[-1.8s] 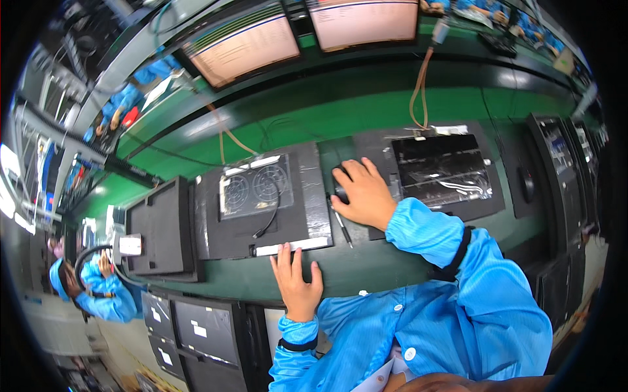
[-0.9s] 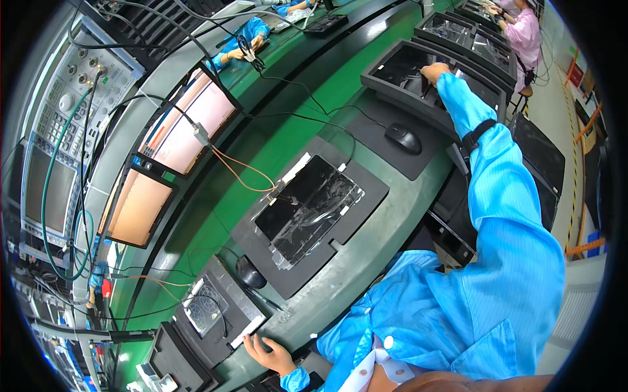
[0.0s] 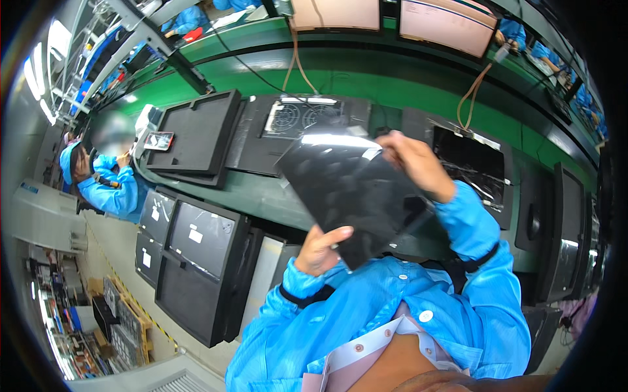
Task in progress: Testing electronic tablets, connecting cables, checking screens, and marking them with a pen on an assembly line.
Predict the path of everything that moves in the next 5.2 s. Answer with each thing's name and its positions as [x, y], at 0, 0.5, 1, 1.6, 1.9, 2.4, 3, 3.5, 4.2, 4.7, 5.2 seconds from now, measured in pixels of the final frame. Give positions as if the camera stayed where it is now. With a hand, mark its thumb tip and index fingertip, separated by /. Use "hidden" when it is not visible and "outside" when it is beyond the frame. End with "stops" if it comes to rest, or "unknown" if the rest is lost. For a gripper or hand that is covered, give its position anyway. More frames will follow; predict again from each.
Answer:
black tablet in protective film: [353, 196] [232, 191] [243, 192] [257, 188] [262, 185] [306, 134] stops
black tablet in protective film: [470, 167] [470, 167] [470, 167] [470, 167] [470, 167] [470, 167] [470, 167] [470, 167] [488, 173] [175, 299] [233, 318]
black USB cable: [315, 139] [315, 139] [321, 151] [346, 147] [353, 149] [379, 107] [377, 120] [375, 131] stops
black USB cable: [522, 174] [522, 174] [522, 174] [522, 174] [522, 174] [522, 174] [517, 178] [513, 181] hidden hidden [510, 184]
left hand: [346, 234]/[351, 209] [245, 213]/[248, 199] [253, 211]/[257, 198] [268, 206]/[275, 193] [273, 204]/[278, 191] [324, 142]/[331, 139] [294, 149]/[264, 125] [437, 202]/[443, 170] [468, 182]/[482, 166] [164, 300]/[167, 294] [202, 250]/[190, 246]
right hand: [390, 145]/[378, 150] [304, 171]/[301, 160] [302, 189]/[299, 179] [321, 185]/[316, 175] [325, 186]/[321, 178] [348, 170]/[357, 130] [344, 170]/[348, 138] [510, 194]/[511, 183] [540, 165]/[542, 141] [530, 209]/[536, 197] [528, 220]/[538, 206]

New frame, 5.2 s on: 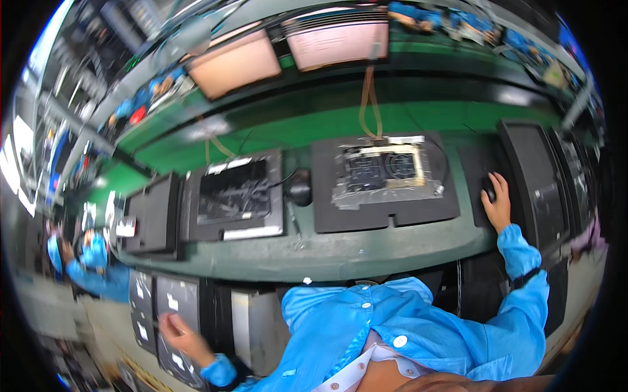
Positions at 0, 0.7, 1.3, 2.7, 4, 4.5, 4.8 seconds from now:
black tablet in protective film: [548, 208] [548, 208] [560, 209] [312, 242] [333, 269] [400, 170] [393, 176]
black USB cable: [446, 169] [446, 169] [446, 169] [442, 170] [366, 197] [457, 158] [457, 158]
left hand: [176, 315]/[167, 313] [345, 246]/[345, 243] [343, 243]/[343, 241] [302, 267]/[301, 255] [318, 281]/[316, 278] [371, 221]/[344, 173] [374, 217]/[350, 175]
right hand: [486, 193]/[491, 173] [484, 195]/[487, 180] [524, 195]/[536, 181] [440, 180]/[455, 185] [344, 231]/[346, 224] [442, 168]/[437, 169] [432, 167]/[424, 178]

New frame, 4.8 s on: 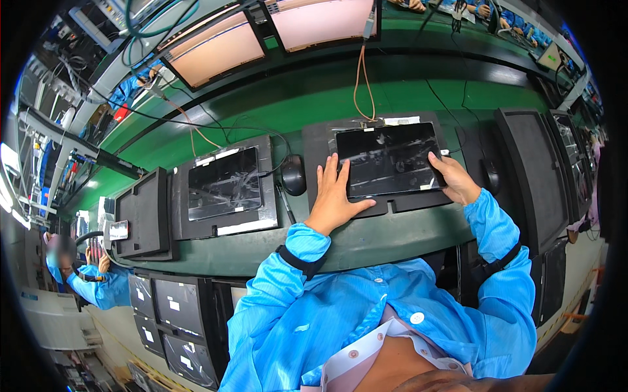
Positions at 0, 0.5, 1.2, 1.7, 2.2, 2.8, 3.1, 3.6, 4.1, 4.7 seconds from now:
black pen: [286, 205] [286, 205] [248, 238] [220, 263] [165, 274] [163, 292] [183, 345] [181, 346] [260, 251] [264, 237]
left hand: [371, 204]/[344, 160] [368, 200]/[347, 164] [222, 303]/[212, 299] [225, 351]/[192, 355] [227, 358]/[206, 361] [225, 357]/[205, 360] [222, 357]/[205, 360] [223, 356]/[205, 359] [249, 319]/[234, 311] [278, 252]/[244, 231]
right hand: [430, 151]/[422, 161] [432, 190]/[441, 161] [300, 213]/[297, 212] [232, 274]/[213, 268] [159, 288]/[166, 288] [159, 306]/[163, 307] [185, 357]/[189, 355] [183, 359]/[186, 358] [265, 261]/[270, 248] [534, 219]/[543, 216]

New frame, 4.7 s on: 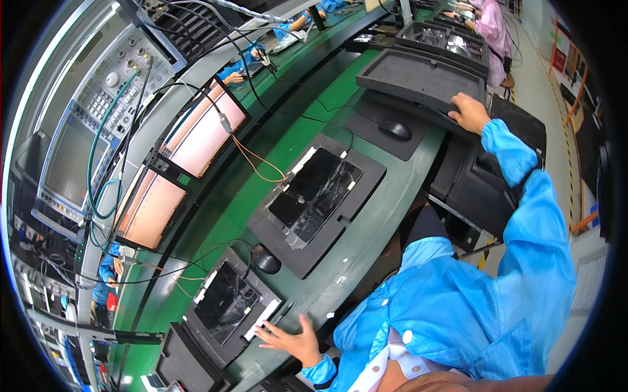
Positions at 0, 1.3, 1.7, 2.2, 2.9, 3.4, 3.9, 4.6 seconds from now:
black foam tray: [420, 86] outside outside outside outside outside stops
left hand: [301, 319]/[263, 322] outside outside outside outside outside outside outside
right hand: [450, 114]/[455, 104] outside [291, 365]/[289, 355] [285, 379]/[275, 382] [304, 379]/[281, 370] [299, 384]/[276, 374] [292, 390]/[270, 380] [307, 381]/[295, 371]

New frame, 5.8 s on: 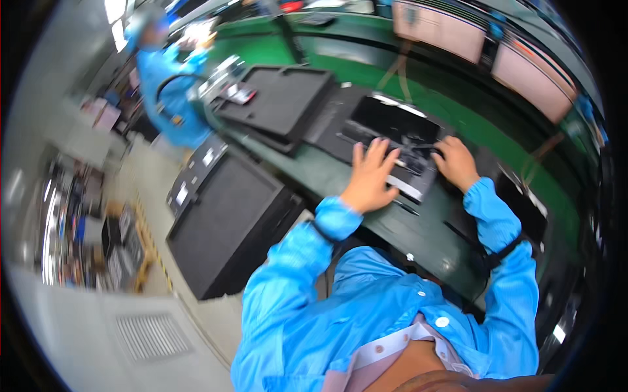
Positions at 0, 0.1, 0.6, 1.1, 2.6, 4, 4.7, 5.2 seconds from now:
black tablet in protective film: [391, 130] [391, 133] [254, 167] [235, 194] stops
black tablet in protective film: hidden hidden hidden hidden [581, 202] [577, 287] [537, 247] [347, 191]
black foam tray: hidden hidden hidden hidden [587, 219] [570, 311] stops
black USB cable: [432, 147] [435, 145] [449, 150] stops
left hand: [394, 184]/[395, 152] [396, 172]/[392, 138] [221, 166]/[224, 161] [207, 194]/[200, 192] [389, 212]/[389, 205] [403, 222]/[408, 218] [455, 260]/[478, 229] [334, 212]/[342, 197]
right hand: [434, 156]/[438, 149] [432, 153]/[437, 146] [458, 156]/[466, 140] [439, 175]/[454, 155] [595, 239]/[592, 237] [576, 296]/[575, 310] [570, 265]/[568, 258] [438, 177]/[444, 167]

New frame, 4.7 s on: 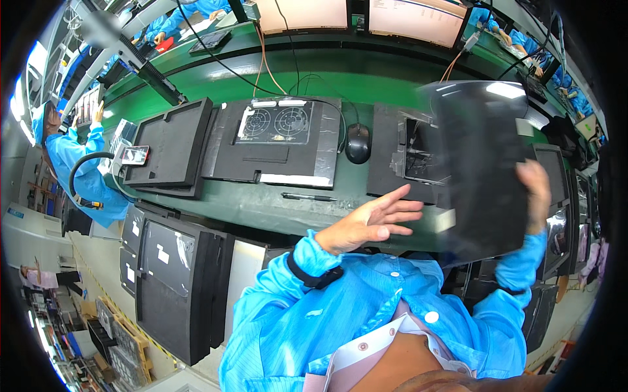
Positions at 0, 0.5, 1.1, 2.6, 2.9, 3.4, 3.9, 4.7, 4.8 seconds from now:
black tablet in protective film: [479, 171] [253, 213] [262, 188] [283, 133] stops
black foam tray: [556, 206] [556, 206] [556, 206] [556, 206] [556, 206] [556, 206] [562, 210] [569, 199] [569, 199]
black USB cable: [343, 132] [343, 132] [336, 149] [355, 125] stops
left hand: [386, 233]/[402, 187] [254, 236]/[256, 218] [257, 212]/[260, 199] [266, 169]/[246, 133] [262, 168]/[239, 135] [377, 214]/[372, 216] [390, 210]/[385, 211] [407, 234]/[400, 221] [411, 244]/[402, 228]
right hand: [526, 171]/[520, 164] [344, 154]/[345, 142] [318, 189]/[318, 178] [321, 169]/[325, 135] [323, 172]/[324, 136] [534, 224]/[547, 210] [541, 227]/[545, 234] [520, 205]/[526, 193] [510, 200]/[514, 187]

